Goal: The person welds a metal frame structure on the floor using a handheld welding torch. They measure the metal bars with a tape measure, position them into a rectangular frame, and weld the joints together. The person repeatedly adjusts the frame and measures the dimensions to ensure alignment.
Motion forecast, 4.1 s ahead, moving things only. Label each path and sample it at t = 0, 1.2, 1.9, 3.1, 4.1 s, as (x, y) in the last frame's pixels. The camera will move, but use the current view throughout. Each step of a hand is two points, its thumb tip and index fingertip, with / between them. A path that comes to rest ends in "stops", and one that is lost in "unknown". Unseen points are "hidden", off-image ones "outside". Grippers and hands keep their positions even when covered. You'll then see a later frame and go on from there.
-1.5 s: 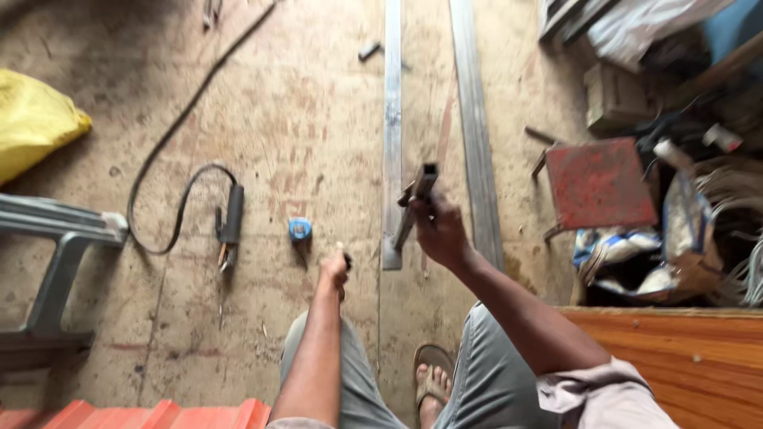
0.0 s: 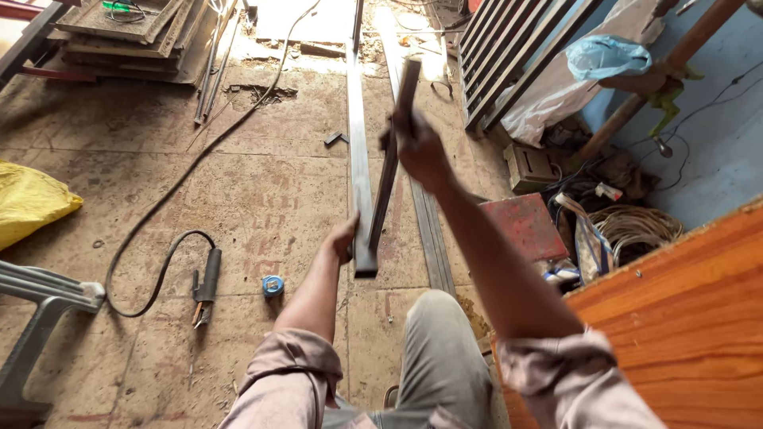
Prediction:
wide steel tube frame with crossbars: (359, 149) (334, 233) (327, 237) (301, 229) (302, 233)
left hand: (357, 211)/(367, 228) (331, 307)/(316, 317) (320, 332)/(307, 344) (289, 315)/(273, 318) (302, 310)/(278, 320)
right hand: (397, 115)/(387, 121) (436, 307)/(435, 309) (436, 345)/(431, 351) (402, 325)/(390, 331) (403, 331)/(399, 342)

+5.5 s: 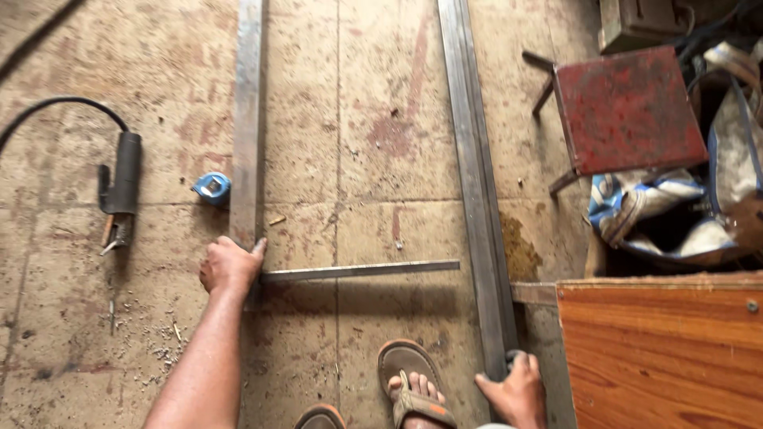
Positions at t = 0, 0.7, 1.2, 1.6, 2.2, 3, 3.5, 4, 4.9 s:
wide steel tube frame with crossbars: (248, 119) (230, 137) stops
long narrow steel tube pair: (470, 179) (423, 169) (366, 166) (380, 138) (355, 98) (306, 130) (299, 130) (288, 136) (266, 204)
left hand: (266, 242)/(226, 247) (421, 274)/(383, 278) (402, 309)/(366, 309) (401, 341)/(373, 327) (379, 274)/(361, 262) (332, 280)/(303, 274) (333, 293)/(301, 278) (307, 252)/(275, 234) (261, 292)/(215, 286)
right hand: (482, 377)/(513, 357) (412, 306)/(420, 303) (359, 204)/(384, 223) (367, 178)/(388, 177) (344, 136)/(369, 112) (303, 215)/(330, 160) (297, 204)/(328, 182) (290, 143)/(298, 149) (268, 175)/(280, 168)

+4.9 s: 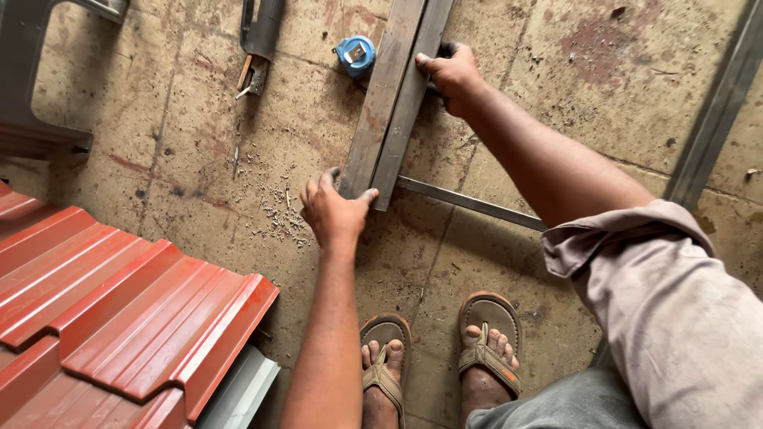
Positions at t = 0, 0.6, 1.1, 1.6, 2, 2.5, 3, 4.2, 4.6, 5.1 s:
long narrow steel tube pair: (411, 95) (486, 20) (488, 5) (483, 8) (475, 18) (473, 13) (481, 3) stops
long narrow steel tube pair: (719, 113) (719, 113) (719, 113) (719, 113) (719, 113) (719, 113) (744, 130) (735, 148) (722, 103) (679, 79)
left hand: (375, 193)/(333, 171) (442, 232)/(421, 219) (436, 225)/(412, 205) (434, 220)/(409, 201) (434, 220)/(412, 207) (428, 224)/(406, 214) (399, 53)/(356, 72) outside/(694, 162) (750, 135)/(679, 154) (750, 36)/(650, 42)
right hand: (419, 56)/(432, 50) (455, 71)/(486, 79) (452, 68)/(478, 79) (464, 90)/(509, 63) (652, 220)/(696, 217) (610, 295)/(657, 279) (596, 319)/(631, 323) (585, 353)/(650, 334) (560, 321)/(585, 325) (578, 234)/(623, 229)

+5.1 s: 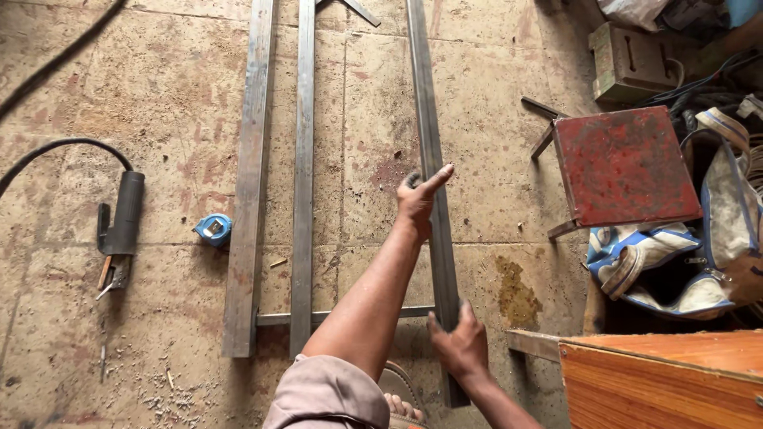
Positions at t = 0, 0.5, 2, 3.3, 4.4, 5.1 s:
long narrow steel tube pair: (304, 173) (304, 173) (322, 194) (325, 167) (331, 178) (331, 175)
long narrow steel tube pair: (435, 197) (407, 188) (387, 203) (382, 171) (385, 186) (401, 188)
left hand: (451, 170)/(417, 175) (406, 159)/(389, 153) (328, 249)/(310, 222) (337, 234)/(323, 248) (350, 272)/(315, 252) (349, 274)/(315, 252)
right hand: (429, 315)/(459, 298) (397, 285)/(432, 261) (386, 323)/(408, 294) (420, 352)/(429, 341) (380, 356)/(413, 327) (410, 345)/(406, 329)

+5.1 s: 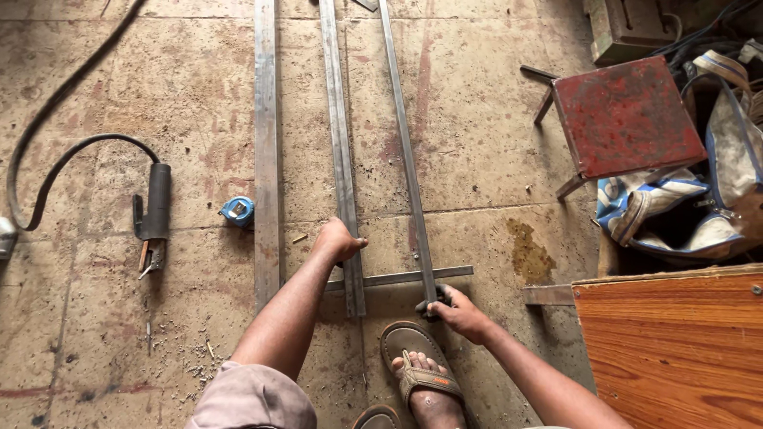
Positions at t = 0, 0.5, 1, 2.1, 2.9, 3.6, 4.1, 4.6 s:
long narrow steel tube pair: (342, 155) (340, 156) (341, 158) (339, 153) (346, 210) (350, 237) (331, 203) (331, 203)
long narrow steel tube pair: (409, 161) (406, 154) (420, 155) (410, 153) (415, 212) (415, 233) (411, 210) (404, 167)
left hand: (367, 243)/(333, 227) (369, 241)/(332, 227) (368, 242)/(334, 229) (367, 240)/(332, 223) (364, 240)/(336, 244) (365, 247)/(334, 253) (343, 219)/(316, 223) (337, 227)/(313, 229)
right hand: (430, 305)/(425, 292) (422, 302)/(421, 293) (436, 284)/(451, 291) (420, 284)/(427, 283) (415, 316)/(439, 297) (430, 311)/(438, 286) (411, 298)/(444, 277) (411, 293)/(438, 290)

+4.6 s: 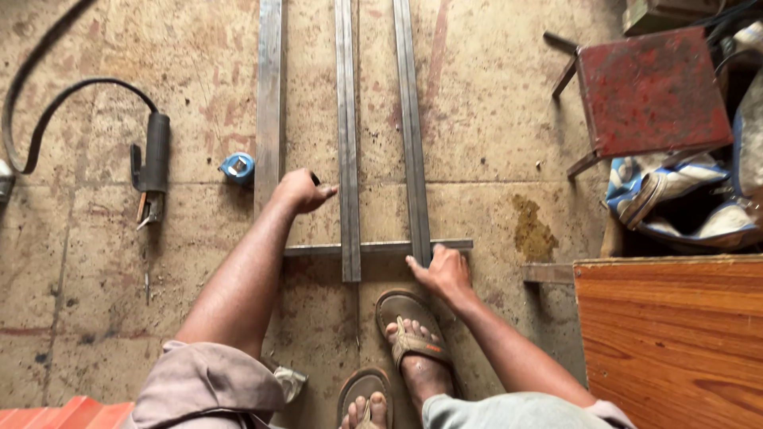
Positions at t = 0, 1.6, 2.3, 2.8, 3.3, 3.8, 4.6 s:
long narrow steel tube pair: (411, 131) (391, 164) stops
blue tape measure: (238, 167) (250, 166) (239, 206) (223, 205) (166, 213) (365, 183) (431, 200)
left hand: (338, 190)/(314, 191) (244, 191)/(241, 155) (255, 206)/(231, 182) (227, 188)/(209, 174) (174, 191)/(158, 191) (330, 165)/(328, 166) (296, 196)/(259, 183)
right hand: (409, 261)/(437, 260) (395, 167)/(399, 165) (407, 213)/(425, 199) (419, 201)/(436, 194) (411, 209)/(443, 180) (359, 202)/(366, 162) (420, 208)/(418, 203)

